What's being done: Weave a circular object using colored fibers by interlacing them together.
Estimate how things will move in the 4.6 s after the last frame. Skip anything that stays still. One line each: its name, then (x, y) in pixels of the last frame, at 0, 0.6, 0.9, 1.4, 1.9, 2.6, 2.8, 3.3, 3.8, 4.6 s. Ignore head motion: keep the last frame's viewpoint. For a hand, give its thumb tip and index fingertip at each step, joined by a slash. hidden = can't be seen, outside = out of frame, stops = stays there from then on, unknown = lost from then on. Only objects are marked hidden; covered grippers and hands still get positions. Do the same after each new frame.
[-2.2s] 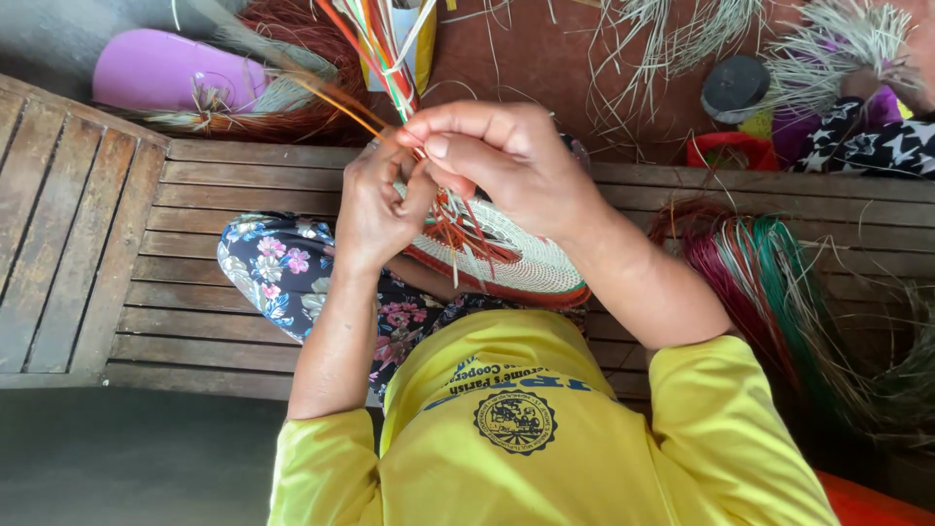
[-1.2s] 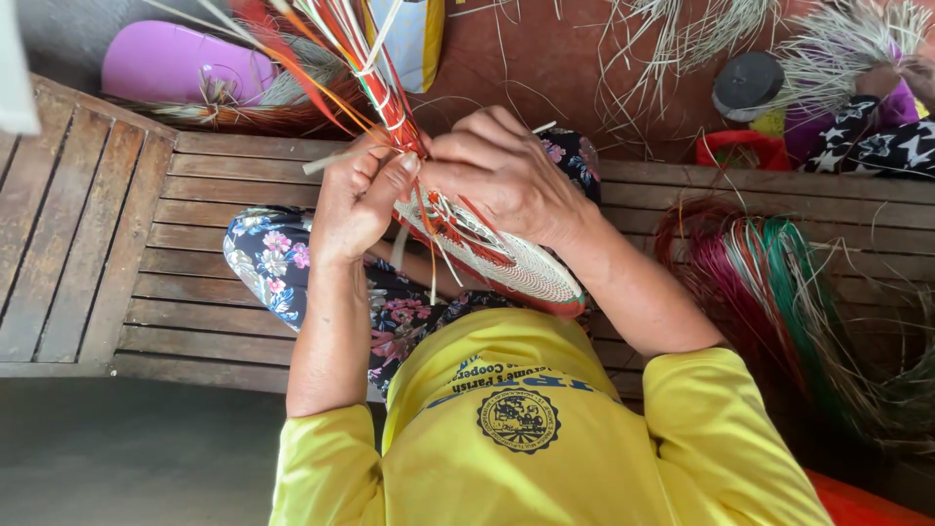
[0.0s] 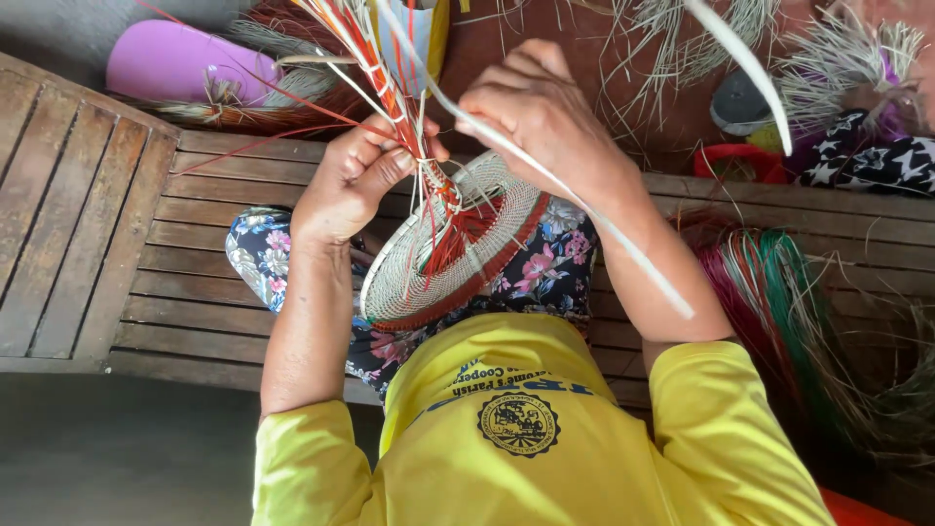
round woven fan with red and cream fibers: (456, 229) (438, 239) (446, 238) (436, 237) (441, 239) (440, 242) (442, 247) (452, 242) (445, 251) (460, 231)
left hand: (417, 158)/(434, 130) (413, 165)/(421, 183) (425, 180)/(447, 168) (419, 161)/(433, 146) (427, 166)/(438, 149) (438, 158)/(451, 136) (439, 160)/(449, 149) (445, 168)/(445, 179) (430, 163)/(447, 154) (426, 148)/(445, 133)
right hand: (454, 133)/(464, 121) (446, 144)/(456, 152) (400, 84)/(413, 82) (453, 128)/(447, 122) (422, 144)/(427, 137) (444, 196)/(418, 205) (452, 201)/(440, 210) (434, 162)/(430, 158) (429, 210)/(428, 182) (452, 149)/(448, 153)

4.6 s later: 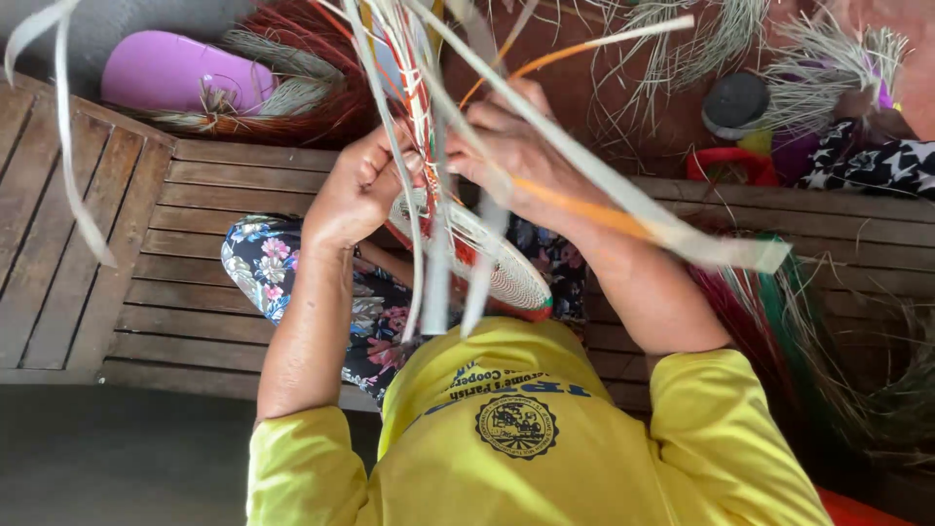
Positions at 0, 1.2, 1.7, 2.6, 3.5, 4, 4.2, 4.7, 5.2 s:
round woven fan with red and cream fibers: (456, 238) (462, 239) (475, 227) (483, 223) (477, 237) (451, 231) (442, 230) (440, 236) (436, 228)
left hand: (421, 156)/(440, 142) (450, 149)/(470, 138) (453, 150)/(464, 142) (447, 157)/(447, 158) (444, 164)/(451, 163) (394, 158)/(400, 139) (390, 164)/(393, 137) (384, 175)/(403, 169) (376, 169)/(388, 161)
right hand: (446, 158)/(443, 162) (472, 169)/(475, 154) (475, 170)/(462, 147) (480, 150)/(484, 129) (462, 134)/(454, 135) (425, 155)/(399, 126) (407, 140)/(385, 119) (377, 121)/(364, 98) (377, 177)/(364, 141)

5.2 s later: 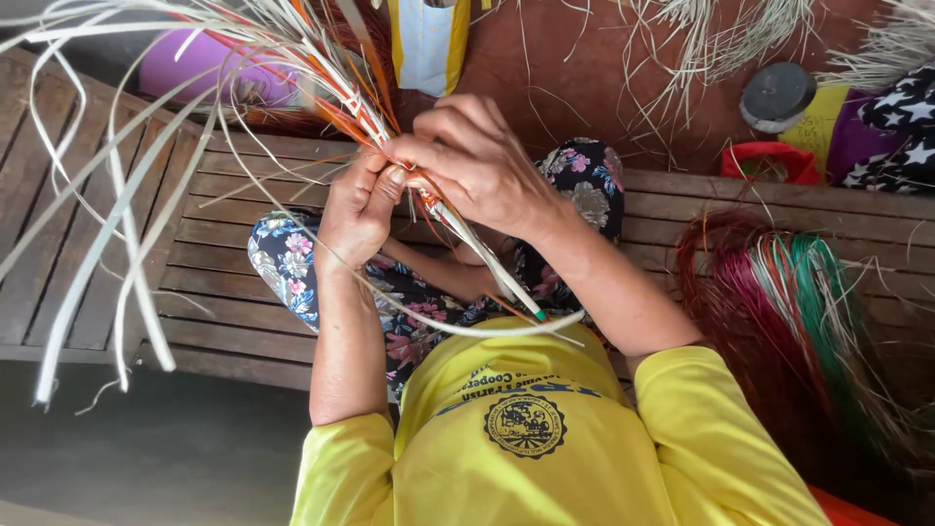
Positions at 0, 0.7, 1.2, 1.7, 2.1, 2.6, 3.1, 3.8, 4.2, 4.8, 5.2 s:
round woven fan with red and cream fibers: (460, 229) (463, 230) (465, 241) (455, 245) (455, 246) (464, 238) (472, 233) (472, 237) (471, 238) (476, 234) (479, 244)
left hand: (401, 168)/(413, 160) (413, 143)/(413, 150) (432, 170)/(451, 146) (425, 165)/(428, 145) (432, 150)/(442, 146) (437, 159)/(442, 161) (461, 149)/(485, 134) (460, 159)/(464, 165) (459, 161)/(467, 155) (464, 153)/(465, 158) (437, 171)/(437, 207)
right hand: (402, 177)/(391, 142) (411, 148)/(392, 123) (466, 144)/(474, 142) (439, 193)/(434, 135) (444, 183)/(417, 189) (426, 122)/(434, 123) (448, 162)/(468, 85) (454, 168)/(443, 139) (459, 179)/(438, 168) (472, 182)/(439, 138) (469, 176)/(460, 155)

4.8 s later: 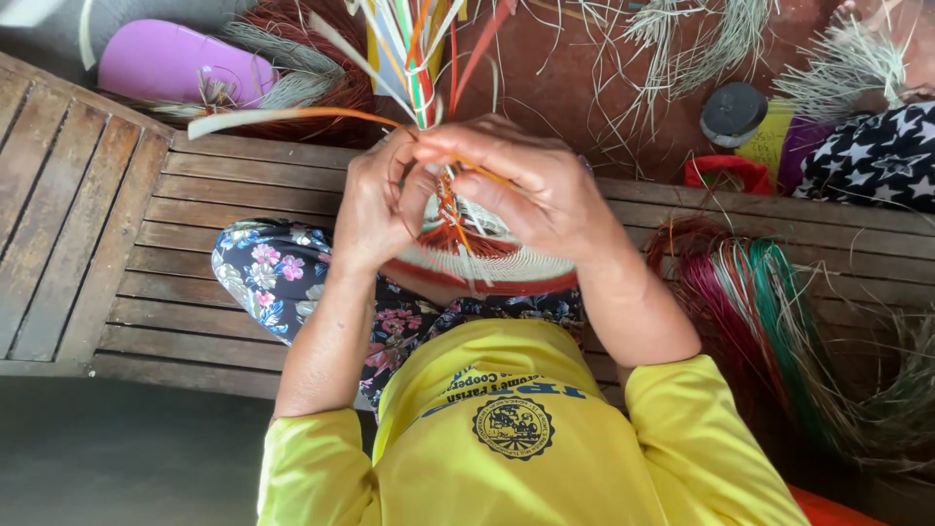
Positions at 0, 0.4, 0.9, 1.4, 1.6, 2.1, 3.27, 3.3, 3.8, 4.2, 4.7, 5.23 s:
round woven fan with red and cream fibers: (459, 234) (460, 245) (449, 244) (447, 245) (446, 243) (446, 247) (415, 214) (413, 214) (434, 244) stops
left hand: (446, 154)/(446, 160) (418, 173)/(418, 209) (412, 183)/(417, 181) (409, 177)/(412, 157) (408, 180)/(409, 158) (409, 176)/(411, 180) (371, 112)/(389, 90) (367, 109)/(387, 85) (411, 161)/(441, 129) (418, 143)/(425, 126) (415, 140)/(426, 125) (420, 145)/(430, 139)
right hand: (456, 181)/(425, 137) (450, 177)/(441, 157) (434, 175)/(445, 136) (406, 192)/(391, 192) (416, 194)/(394, 208) (390, 173)/(388, 134) (439, 129)/(424, 86) (445, 122)/(432, 78) (449, 121)/(465, 137) (441, 160)/(440, 113) (419, 175)/(404, 170) (431, 169)/(412, 160)

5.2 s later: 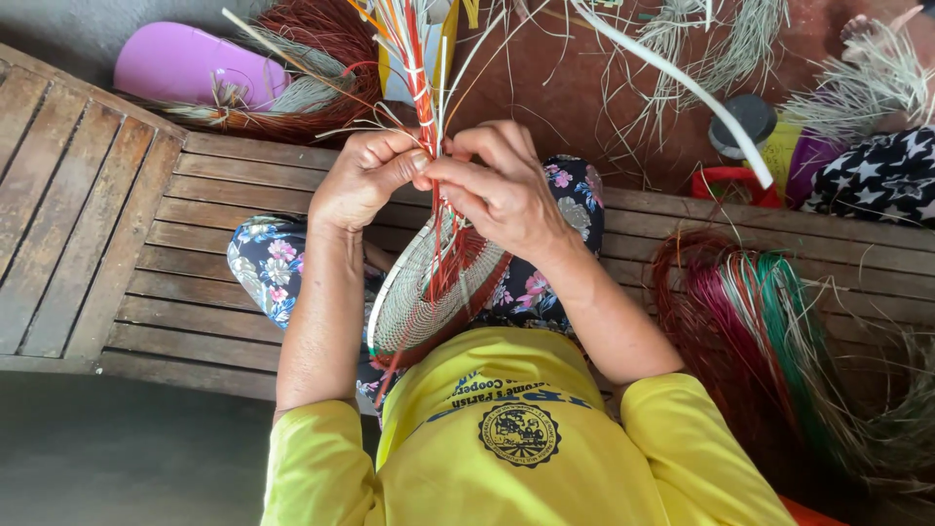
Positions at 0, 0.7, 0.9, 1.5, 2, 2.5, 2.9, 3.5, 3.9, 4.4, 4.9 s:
round woven fan with red and cream fibers: (446, 257) (447, 256) (444, 254) (439, 256) (443, 250) (437, 256) (452, 240) (468, 248) stops
left hand: (433, 155)/(443, 149) (429, 148)/(444, 147) (432, 157)/(441, 147) (426, 150)/(438, 143) (429, 161)/(433, 165) (424, 149)/(439, 137) (431, 153)/(439, 101) (459, 174)/(486, 157) (461, 161)/(476, 152) (466, 158)/(482, 151) (463, 161)/(471, 162)
right hand: (444, 179)/(426, 171) (432, 183)/(425, 175) (443, 173)/(432, 155) (442, 191)/(424, 197) (426, 153)/(426, 133) (444, 223)/(430, 214) (458, 164)/(445, 109) (492, 132)/(485, 119) (468, 181)/(477, 160) (470, 163)/(489, 154) (441, 145)/(447, 138)

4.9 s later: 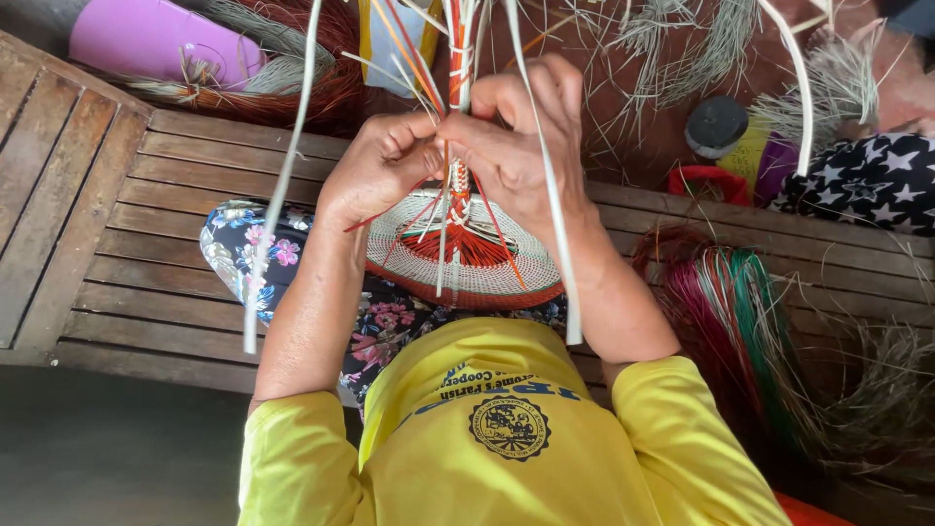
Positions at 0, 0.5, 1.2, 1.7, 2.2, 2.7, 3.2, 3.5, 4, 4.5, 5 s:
round woven fan with red and cream fibers: (457, 237) (464, 237) (462, 240) (466, 233) (466, 234) (449, 231) (452, 235) (450, 235) (447, 236) (446, 237) (423, 222)
left hand: (455, 150)/(464, 151) (455, 147)/(459, 152) (448, 151)/(456, 162) (453, 135)/(456, 132) (419, 133)/(431, 112) (408, 146)/(416, 127) (404, 146)/(413, 142) (404, 147)/(417, 135) (396, 146)/(402, 148) (396, 145)/(405, 135) (384, 121)/(413, 117)
right hand: (437, 132)/(444, 124) (484, 184)/(467, 171) (470, 180)/(471, 147) (457, 120)/(457, 120) (451, 139)/(455, 131) (435, 143)/(444, 107) (404, 179)/(397, 162) (413, 173)/(410, 161) (407, 147)/(403, 105) (422, 183)/(407, 169) (444, 133)/(427, 92)

